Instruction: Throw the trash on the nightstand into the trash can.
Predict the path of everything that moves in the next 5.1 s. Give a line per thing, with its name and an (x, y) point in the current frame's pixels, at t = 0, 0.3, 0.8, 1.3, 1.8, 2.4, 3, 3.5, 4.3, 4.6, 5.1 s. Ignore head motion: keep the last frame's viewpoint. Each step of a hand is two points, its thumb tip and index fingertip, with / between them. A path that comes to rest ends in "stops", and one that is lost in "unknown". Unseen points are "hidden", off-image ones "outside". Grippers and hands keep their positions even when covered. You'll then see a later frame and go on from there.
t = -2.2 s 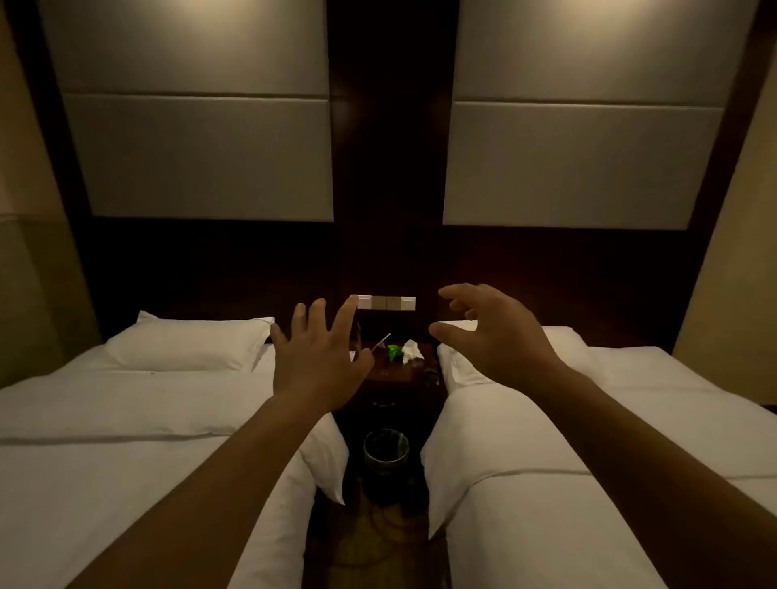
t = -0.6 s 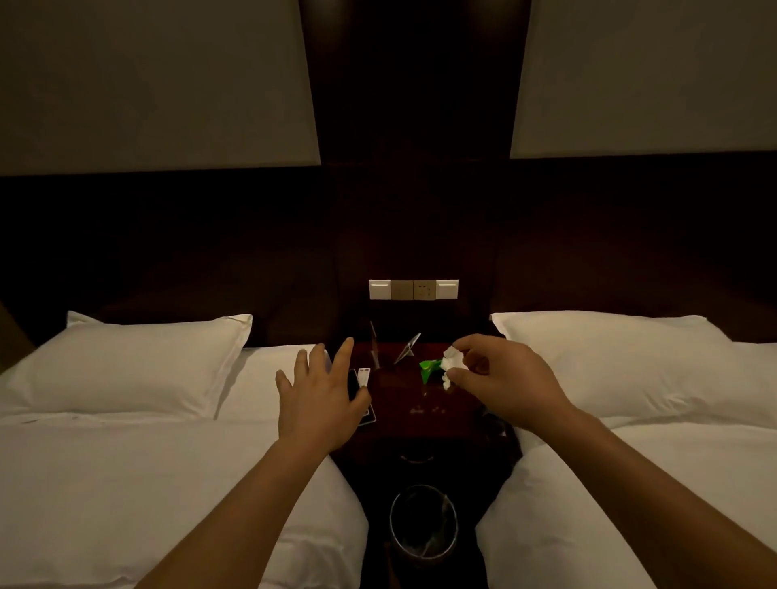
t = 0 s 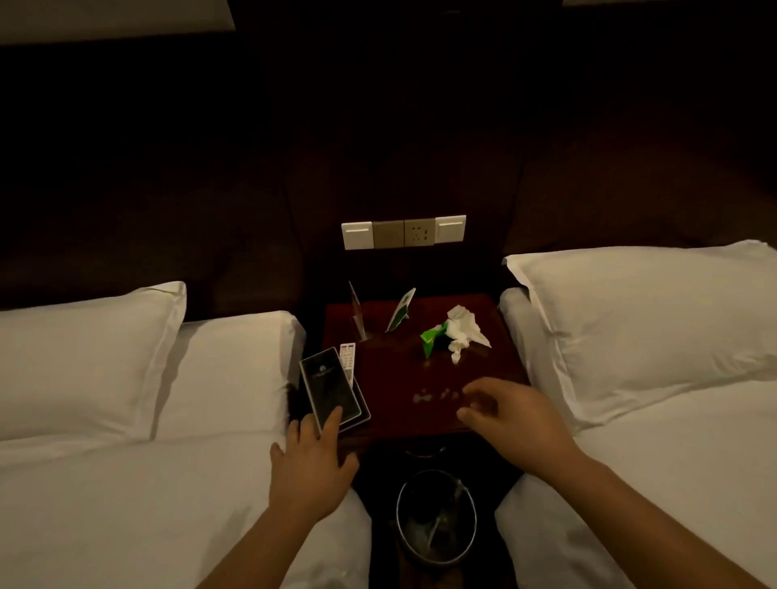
green snack wrapper: (432, 338) (432, 338) (432, 338) (426, 337) (443, 457) (428, 490) (423, 472) stops
small white tissue wad: (456, 350) (456, 350) (456, 350) (456, 350) (456, 350) (456, 350) (458, 346) (442, 419) (431, 479) stops
left hand: (353, 448)/(334, 401) (363, 433)/(349, 402) (412, 415)/(406, 402) (409, 412)/(406, 398) stops
right hand: (455, 408)/(458, 388) (438, 394)/(440, 387) (427, 363)/(428, 341) (434, 355)/(429, 345) (460, 463)/(463, 462) (444, 490)/(438, 477) (446, 366)/(450, 349) (441, 428)/(438, 429) (451, 405)/(447, 401) (458, 343)/(469, 319) (477, 349)/(475, 349)

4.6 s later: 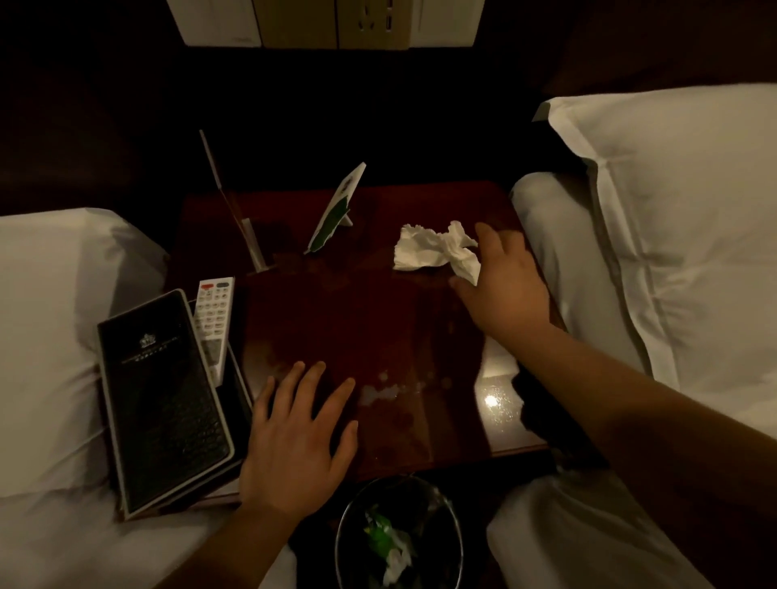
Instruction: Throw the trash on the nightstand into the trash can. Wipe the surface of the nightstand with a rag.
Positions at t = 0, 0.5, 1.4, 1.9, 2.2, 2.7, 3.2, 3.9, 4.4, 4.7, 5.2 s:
large crumpled white tissue: (456, 250) (458, 267) (399, 534) (388, 546) (388, 546) (388, 546) (388, 546) hidden hidden hidden hidden
flat white tissue piece: (414, 250) (414, 250) (414, 250) (414, 250) (414, 250) (418, 254) (428, 278) (387, 545) stops
dark rag: (544, 413) (544, 413) (544, 413) (544, 413) (544, 413) (544, 413) (544, 413) (544, 413) (544, 413) (544, 413) (522, 393)
right hand: (454, 278)/(479, 227) (491, 289)/(487, 288) (437, 537)/(436, 533) (436, 541)/(418, 520) (449, 364)/(438, 350) (438, 272)/(435, 251) (455, 304)/(447, 300) (425, 576)/(413, 570) (428, 545)/(409, 527) (556, 436)/(548, 415) (500, 398)/(510, 360)

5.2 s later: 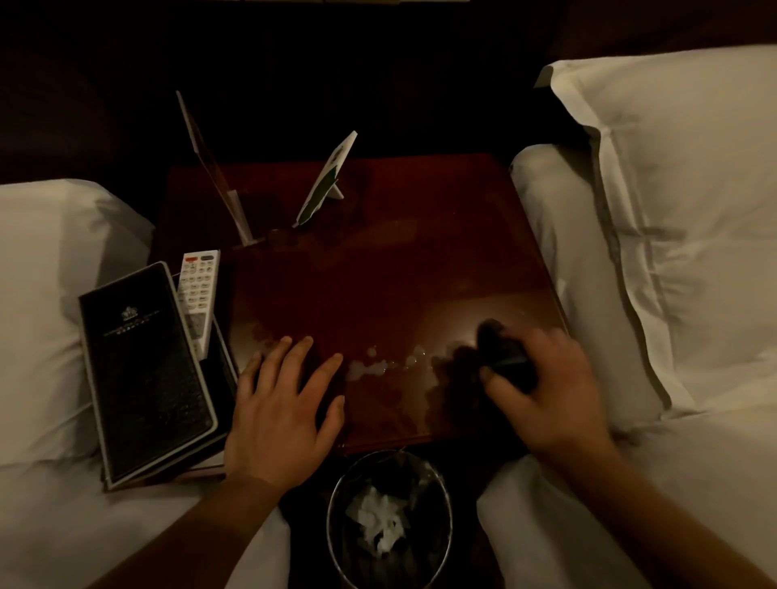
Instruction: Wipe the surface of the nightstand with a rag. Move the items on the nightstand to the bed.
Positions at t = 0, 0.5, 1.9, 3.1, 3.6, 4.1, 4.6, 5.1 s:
dark rag: (504, 364) (452, 365) (499, 364) hidden (532, 348) stops
black leather folders with white remote: (151, 370) (151, 370) (126, 344) (139, 369) (118, 369) (35, 446) outside hidden
white card with green leaf: (325, 181) (325, 181) (325, 181) (326, 184) (333, 204) (307, 224) (164, 318) outside
left hand: (334, 398)/(329, 358) (334, 397)/(328, 358) (184, 377)/(155, 333) (164, 380)/(137, 364) (152, 375)/(126, 354) (70, 431)/(77, 396) outside outside
right hand: (487, 373)/(498, 334) (446, 370)/(452, 320) (475, 350)/(498, 314) (324, 196)/(334, 191) (340, 228)/(337, 221) (330, 261)/(319, 251) (207, 364)/(184, 357) outside

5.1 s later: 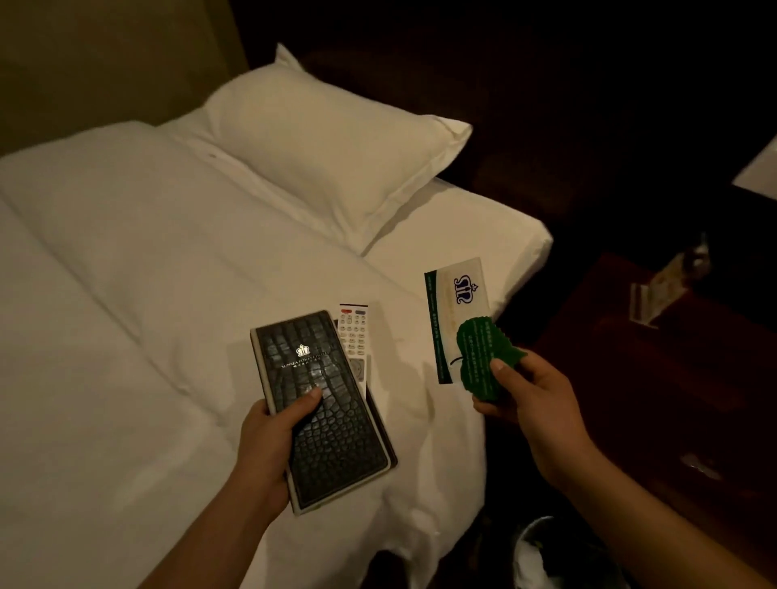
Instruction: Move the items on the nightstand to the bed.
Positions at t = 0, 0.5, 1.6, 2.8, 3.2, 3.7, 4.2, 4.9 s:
black leather folders with white remote: (323, 407) (150, 472) outside outside stops
white card with green leaf: (467, 328) (219, 344) (43, 417) (71, 399) stops
acrylic price sign stand: (665, 287) (665, 287) (665, 287) (665, 287) (665, 287) (665, 287) (665, 287) (688, 280)
left hand: (323, 399)/(313, 388) (83, 469)/(91, 458) outside (207, 395)/(177, 347) (420, 389)/(392, 333) (586, 400)/(560, 346) (593, 358)/(572, 319) (592, 359)/(569, 325)
right hand: (496, 363)/(487, 350) (265, 364)/(252, 357) (65, 395)/(70, 394) (275, 374)/(279, 335) (484, 383)/(490, 344) (675, 396)/(681, 364) (696, 315)/(724, 300) (711, 280)/(702, 294)

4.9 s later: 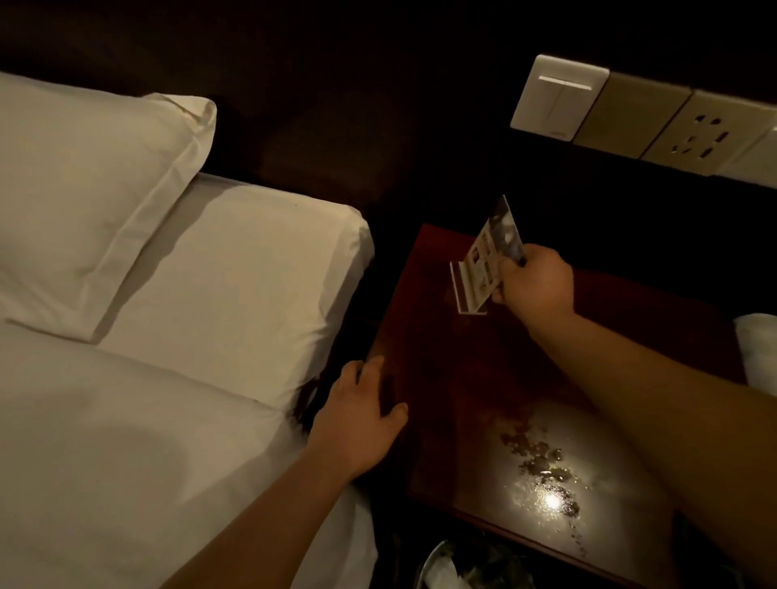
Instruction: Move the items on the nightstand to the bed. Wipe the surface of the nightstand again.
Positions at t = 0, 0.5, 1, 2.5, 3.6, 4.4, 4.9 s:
acrylic price sign stand: (487, 257) (399, 303) (176, 461) outside hidden hidden hidden
left hand: (405, 403)/(379, 353) (392, 350)/(376, 306) (147, 494)/(178, 475) outside outside (431, 479)/(399, 428) (445, 425)/(423, 381)
right hand: (505, 257)/(503, 272) (409, 310)/(413, 319) (293, 440)/(295, 435) outside outside (696, 519)/(699, 469) (668, 536)/(667, 503)

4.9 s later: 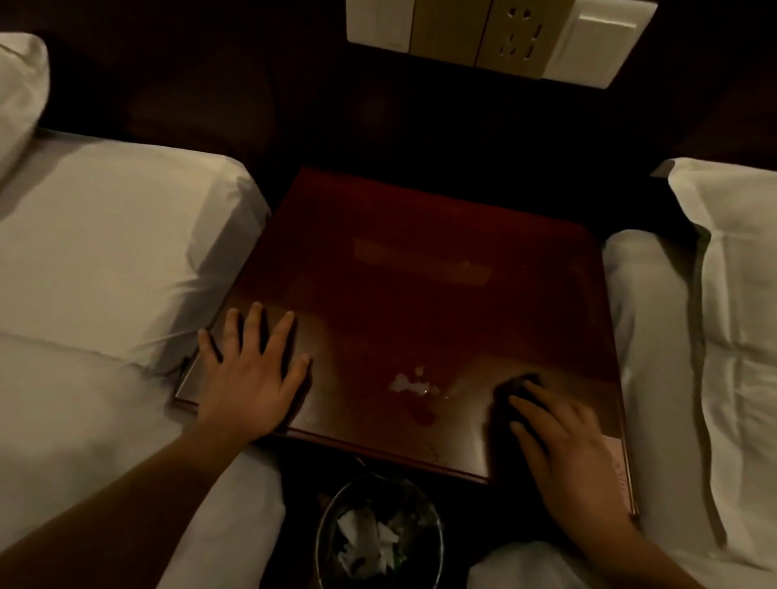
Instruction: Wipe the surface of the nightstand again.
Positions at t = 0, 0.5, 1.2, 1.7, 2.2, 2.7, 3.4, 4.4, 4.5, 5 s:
dark rag: (522, 413) (509, 403) (417, 380) (458, 353) (443, 360) (559, 368) (407, 230) (444, 257) (280, 314) (244, 295)
left hand: (304, 355)/(288, 317) (303, 355)/(288, 314) (301, 357)/(286, 316) (302, 356)/(287, 318) (303, 358)/(290, 317) (303, 361)/(285, 328) (295, 313)/(287, 290) (274, 297)/(272, 278) (261, 286)/(265, 266) (192, 332)/(209, 315)
right hand: (515, 429)/(516, 400) (498, 395)/(501, 369) (410, 394)/(404, 365) (450, 360)/(465, 331) (437, 381)/(442, 353) (556, 375)/(578, 352) (404, 234)/(418, 219) (442, 269)/(451, 257) (298, 338)/(298, 319) (244, 319)/(245, 285)

